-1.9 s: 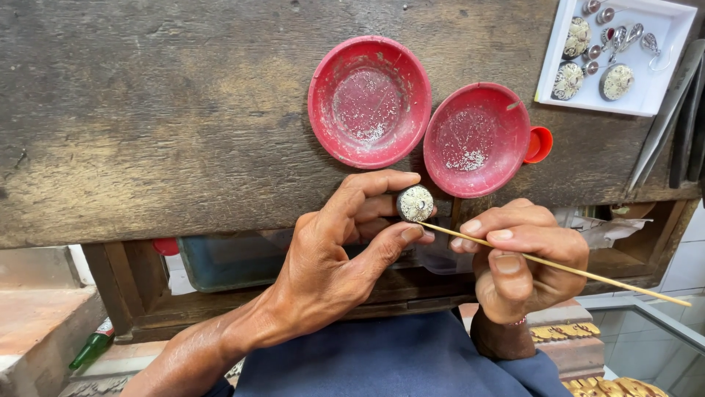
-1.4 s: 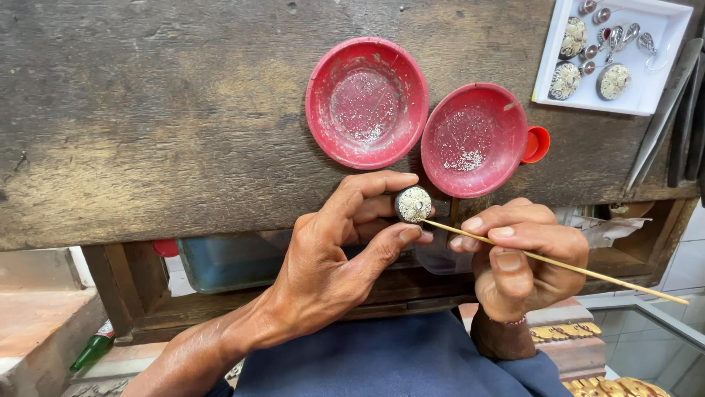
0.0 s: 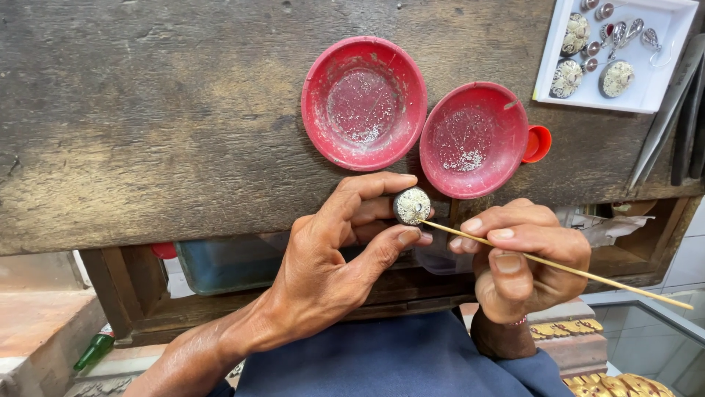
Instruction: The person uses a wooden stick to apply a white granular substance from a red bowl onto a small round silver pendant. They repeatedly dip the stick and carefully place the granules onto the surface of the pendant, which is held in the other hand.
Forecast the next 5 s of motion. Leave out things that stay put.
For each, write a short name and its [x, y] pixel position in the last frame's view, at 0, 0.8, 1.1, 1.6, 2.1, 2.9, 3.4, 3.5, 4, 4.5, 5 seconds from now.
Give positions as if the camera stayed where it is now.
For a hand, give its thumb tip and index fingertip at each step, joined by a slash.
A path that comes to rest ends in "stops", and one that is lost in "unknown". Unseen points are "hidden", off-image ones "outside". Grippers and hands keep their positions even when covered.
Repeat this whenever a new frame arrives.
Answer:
thin wooden stick: [555, 264] [603, 219] [596, 214] [589, 215] [586, 213] [594, 213] [592, 212] [592, 212] [598, 222] [569, 253] [567, 250]
right hand: [501, 244]/[502, 236] [551, 193]/[546, 188] [546, 188]/[542, 186] [537, 190]/[532, 188] [536, 190]/[534, 187] [551, 183]/[548, 181] [544, 184]/[543, 183] [544, 184]/[541, 182] [561, 202]/[548, 199] [530, 236]/[512, 231] [524, 234]/[507, 228]

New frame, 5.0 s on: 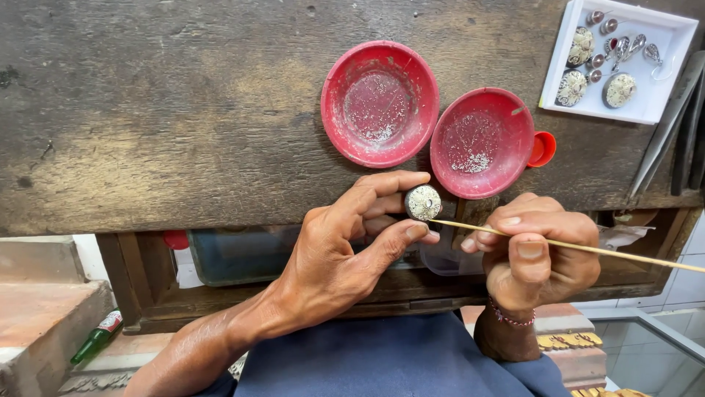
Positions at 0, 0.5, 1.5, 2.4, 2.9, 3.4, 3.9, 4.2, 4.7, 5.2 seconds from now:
thin wooden stick: [571, 246] [568, 243] [572, 245] [617, 251] [658, 241] [647, 237] [648, 237] [657, 237] [664, 247] [561, 271]
left hand: [419, 232]/[421, 180] [420, 232]/[424, 179] [420, 232]/[425, 180] [418, 229]/[429, 176] [424, 229]/[431, 181] [424, 231]/[431, 182] [425, 232]/[433, 184] [427, 231]/[435, 183] [425, 231]/[436, 183] [413, 228]/[428, 179]
right hand: [530, 230]/[513, 225] [523, 229]/[512, 223] [537, 230]/[520, 225] [590, 231]/[580, 219] [624, 198]/[611, 191] [603, 190]/[593, 184] [606, 191]/[593, 184] [617, 193]/[601, 189] [635, 224]/[611, 217] [523, 254]/[517, 245]

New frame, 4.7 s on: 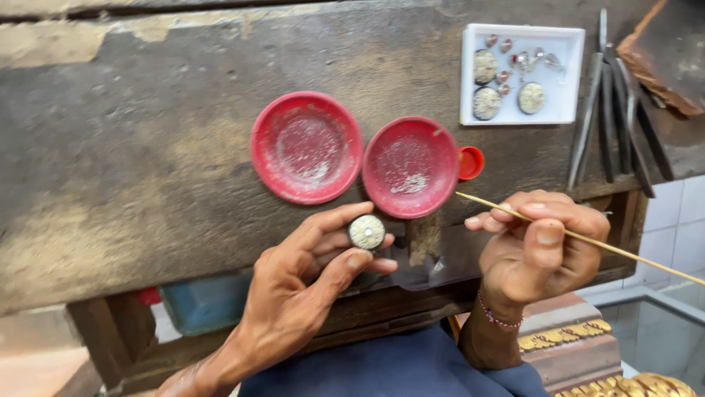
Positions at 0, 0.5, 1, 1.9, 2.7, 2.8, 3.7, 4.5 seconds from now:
thin wooden stick: [583, 238] [494, 275] [493, 273] [495, 270] [493, 268] [492, 269] [492, 269] [547, 210]
left hand: [364, 256]/[370, 208] [350, 256]/[360, 207] [352, 254]/[360, 204] [352, 255]/[362, 205] [354, 254]/[360, 202] [354, 255]/[363, 203] [357, 253]/[363, 203] [361, 247]/[363, 196]
right hand: [553, 221]/[538, 215] [458, 264]/[455, 255] [456, 261]/[451, 253] [457, 257]/[453, 250] [456, 257]/[451, 249] [454, 256]/[451, 248] [453, 258]/[451, 248] [503, 195]/[494, 189]

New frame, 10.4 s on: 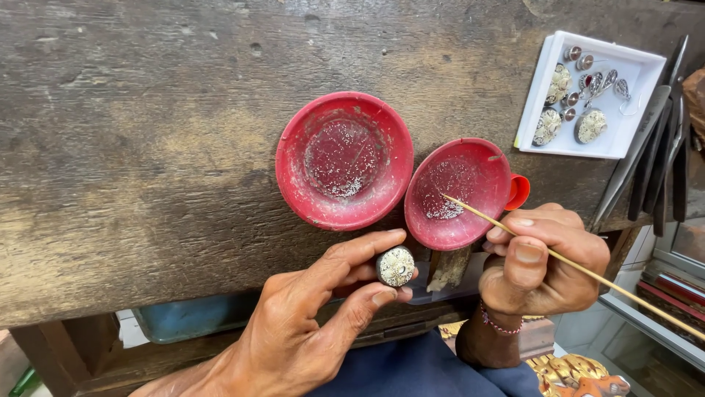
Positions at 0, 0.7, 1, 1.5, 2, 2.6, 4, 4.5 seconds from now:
round ornate silver pendant: [395, 266] [395, 266] [395, 266] [393, 270] [392, 281] stops
thin wooden stick: [576, 267] [574, 265] [573, 266] [594, 291] [562, 333] [548, 329] [543, 322] [544, 321]
left hand: [385, 293]/[397, 236] [385, 293]/[397, 234] [384, 294]/[397, 235] [385, 300]/[400, 238] [385, 310]/[402, 249] stops
right hand: [531, 234]/[527, 227] [527, 235]/[525, 228] [528, 235]/[524, 228] [544, 263]/[534, 246] [521, 319]/[503, 297] [504, 315]/[488, 295] [500, 310]/[482, 289] [505, 309]/[490, 292]

